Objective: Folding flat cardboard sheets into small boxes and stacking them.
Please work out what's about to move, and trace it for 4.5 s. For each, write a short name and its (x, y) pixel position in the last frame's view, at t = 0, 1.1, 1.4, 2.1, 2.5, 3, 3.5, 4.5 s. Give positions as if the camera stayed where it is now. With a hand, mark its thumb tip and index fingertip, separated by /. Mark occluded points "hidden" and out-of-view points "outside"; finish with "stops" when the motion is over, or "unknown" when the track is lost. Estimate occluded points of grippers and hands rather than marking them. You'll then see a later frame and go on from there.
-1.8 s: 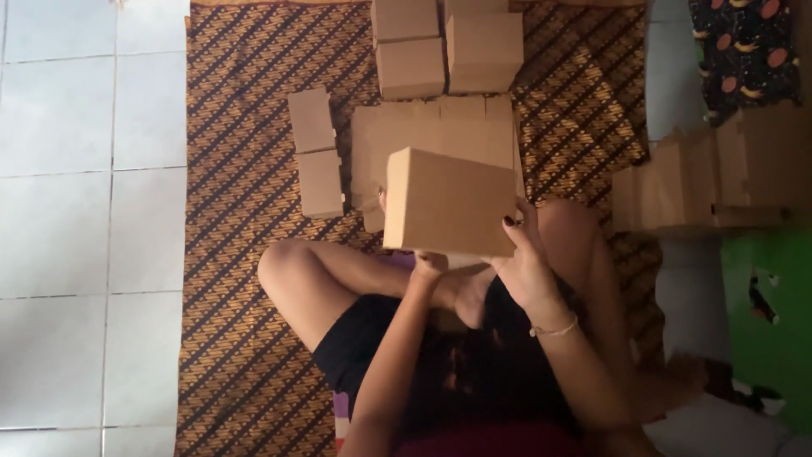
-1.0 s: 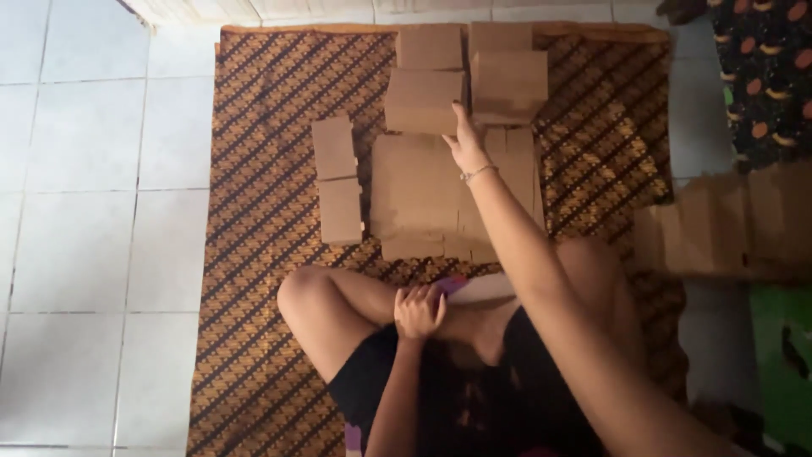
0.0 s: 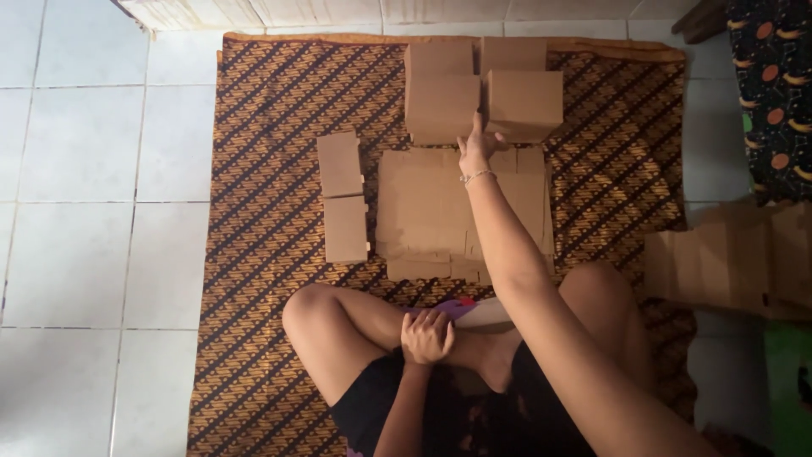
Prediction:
folded brown cardboard box: (444, 105) (462, 129) stops
scalloped cardboard box blank: (458, 209) (458, 209) (468, 222) (486, 234) (528, 281) (618, 408) (578, 379) outside
left hand: (451, 324)/(446, 319) (449, 325)/(447, 323) (447, 325)/(446, 321) (445, 325)/(440, 322) (450, 325)/(449, 313) (541, 342)/(486, 258) (438, 318)/(454, 280) (551, 303)/(534, 348)
right hand: (479, 110)/(501, 134) (497, 231)/(513, 208) (510, 250)/(539, 248) (538, 247)/(546, 236) (571, 277)/(580, 253) (497, 380)/(490, 344) (662, 288)/(699, 249) (629, 326)/(625, 327)

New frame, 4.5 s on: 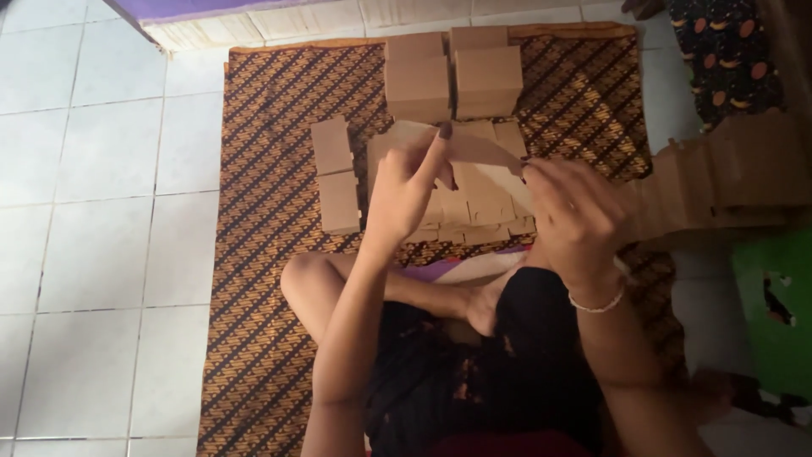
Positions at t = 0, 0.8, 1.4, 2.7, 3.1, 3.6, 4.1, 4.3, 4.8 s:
scalloped cardboard box blank: (467, 163) (490, 153) (474, 135) (454, 147) (448, 142) (451, 136) (445, 138) (438, 139) (424, 132)
left hand: (448, 129)/(453, 190) (469, 148)/(464, 126) (482, 161)/(479, 134) (481, 164)/(474, 145) (466, 162)/(456, 142) (459, 163)/(448, 138) (470, 164)/(458, 139) (475, 163)/(462, 140) (460, 158)/(446, 136)
right hand: (527, 162)/(526, 166) (562, 110)/(572, 106) (530, 133)/(546, 128) (500, 140)/(507, 146) (481, 153)/(491, 151) (489, 148)/(491, 143) (493, 144)/(493, 142) (485, 146)/(484, 144) (460, 170)/(447, 164)

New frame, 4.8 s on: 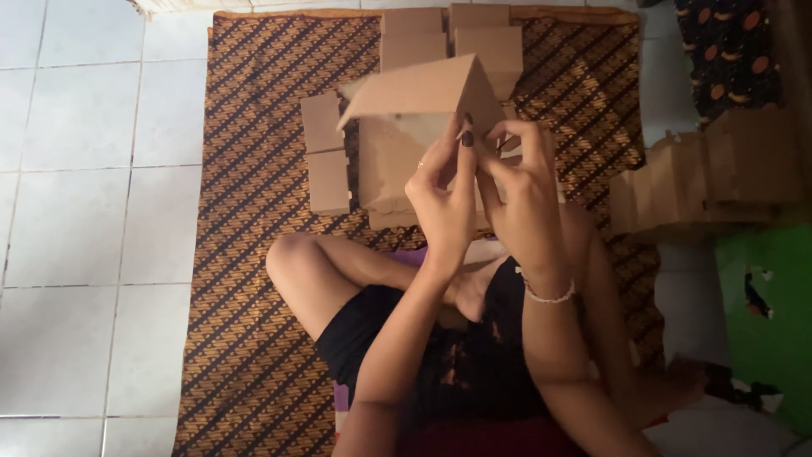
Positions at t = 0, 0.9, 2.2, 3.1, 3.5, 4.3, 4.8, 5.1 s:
scalloped cardboard box blank: (434, 112) (481, 109) (473, 182) (451, 159) (444, 155) (441, 138) (442, 126) (440, 129)
left hand: (472, 141)/(457, 117) (522, 185)/(533, 177) (469, 160)/(480, 152) (489, 161)/(505, 164) (483, 154)/(500, 150) (494, 132)/(507, 144) (496, 119)/(509, 132) (499, 130)/(502, 129)
right hand: (472, 153)/(458, 147) (511, 129)/(529, 15) (485, 133)/(497, 134) (493, 108)/(492, 99) (511, 130)/(503, 123) (520, 114)/(518, 111) (525, 104)/(520, 109) (525, 101)/(521, 104)

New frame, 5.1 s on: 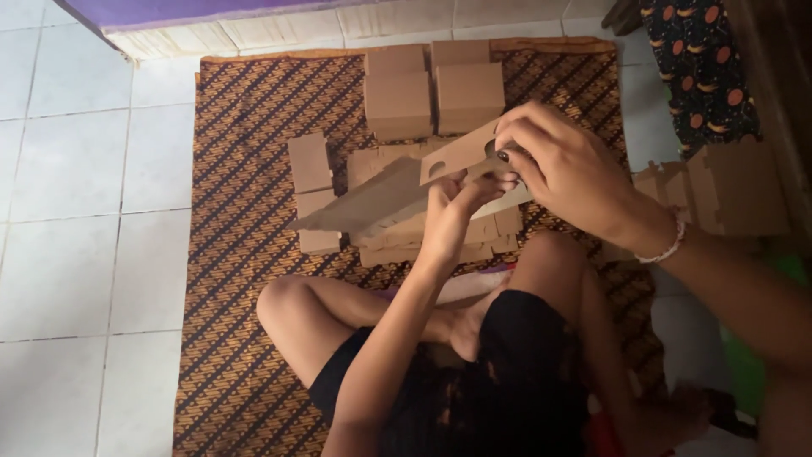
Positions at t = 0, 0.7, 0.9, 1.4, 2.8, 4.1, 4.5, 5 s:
scalloped cardboard box blank: (431, 174) (435, 169) (433, 173) (432, 177) (490, 204) (427, 178) (423, 194) (425, 201)
left hand: (488, 174)/(491, 171) (502, 182)/(485, 170) (506, 183)/(484, 157) (493, 194)/(505, 179) (385, 168)/(437, 205) (452, 163)/(438, 172) (463, 191)/(452, 187) (453, 205)/(435, 184)
right hand: (511, 149)/(507, 152) (518, 147)/(518, 149) (511, 154)/(515, 156) (528, 182)/(513, 155) (501, 202)/(497, 195) (472, 135)/(466, 139) (465, 146)/(468, 146) (469, 148)/(473, 151)

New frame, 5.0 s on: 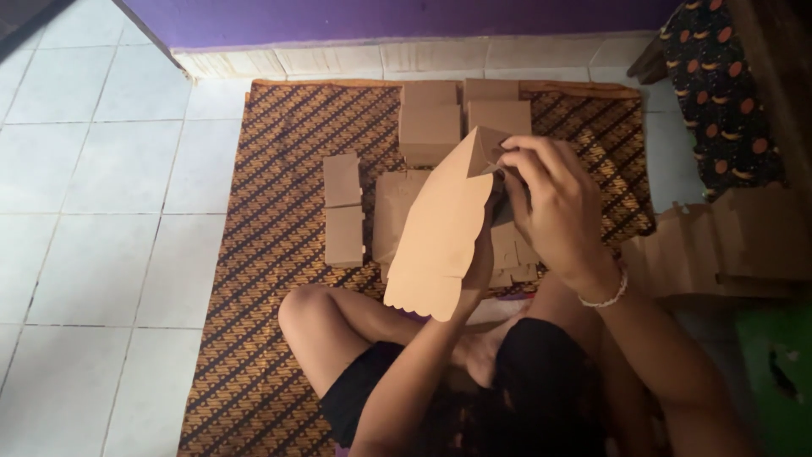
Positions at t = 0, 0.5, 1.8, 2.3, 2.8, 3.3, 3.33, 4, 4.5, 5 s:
scalloped cardboard box blank: (453, 213) (450, 208) (464, 172) (458, 200) (454, 186) (455, 188) (455, 186) (445, 178) (447, 185) (447, 187)
left hand: (478, 220)/(462, 198) (484, 221)/(466, 200) (407, 172)/(412, 159) (387, 215)/(403, 211) (480, 233)/(469, 214) (495, 204)/(488, 197) (491, 204)/(483, 194) (464, 188)/(460, 179) (475, 194)/(482, 195) (479, 194)/(484, 195)
right hand: (502, 163)/(505, 166) (505, 168)/(507, 172) (579, 210)/(592, 168) (548, 194)/(568, 156) (554, 160)/(560, 143) (542, 170)/(542, 145) (539, 170)/(542, 146) (518, 184)/(509, 188) (495, 203)/(519, 206) (503, 195)/(504, 185)

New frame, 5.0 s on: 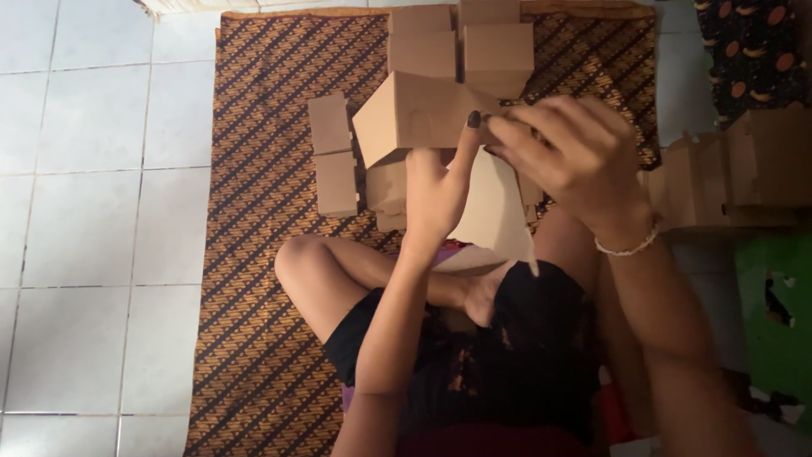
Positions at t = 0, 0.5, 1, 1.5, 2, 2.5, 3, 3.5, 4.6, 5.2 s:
scalloped cardboard box blank: (435, 124) (458, 137) (460, 129) (458, 118) (461, 115) (466, 113) (469, 110) (465, 111) (459, 111) (444, 109)
left hand: (469, 129)/(476, 132) (488, 155)/(477, 142) (529, 180)/(516, 157) (500, 162)/(493, 136) (479, 141)/(496, 130) (480, 140)/(496, 127) (483, 137)/(500, 127) (482, 139)/(491, 122) (489, 149)/(492, 133) (470, 137)/(476, 129)
right hand: (495, 129)/(496, 118) (501, 113)/(503, 113) (506, 112)/(503, 105) (505, 110)/(503, 106) (506, 113)/(508, 113) (511, 110)/(512, 112) (510, 108)/(511, 112) (508, 117)/(504, 120) (511, 114)/(508, 119) (509, 124)/(495, 130)

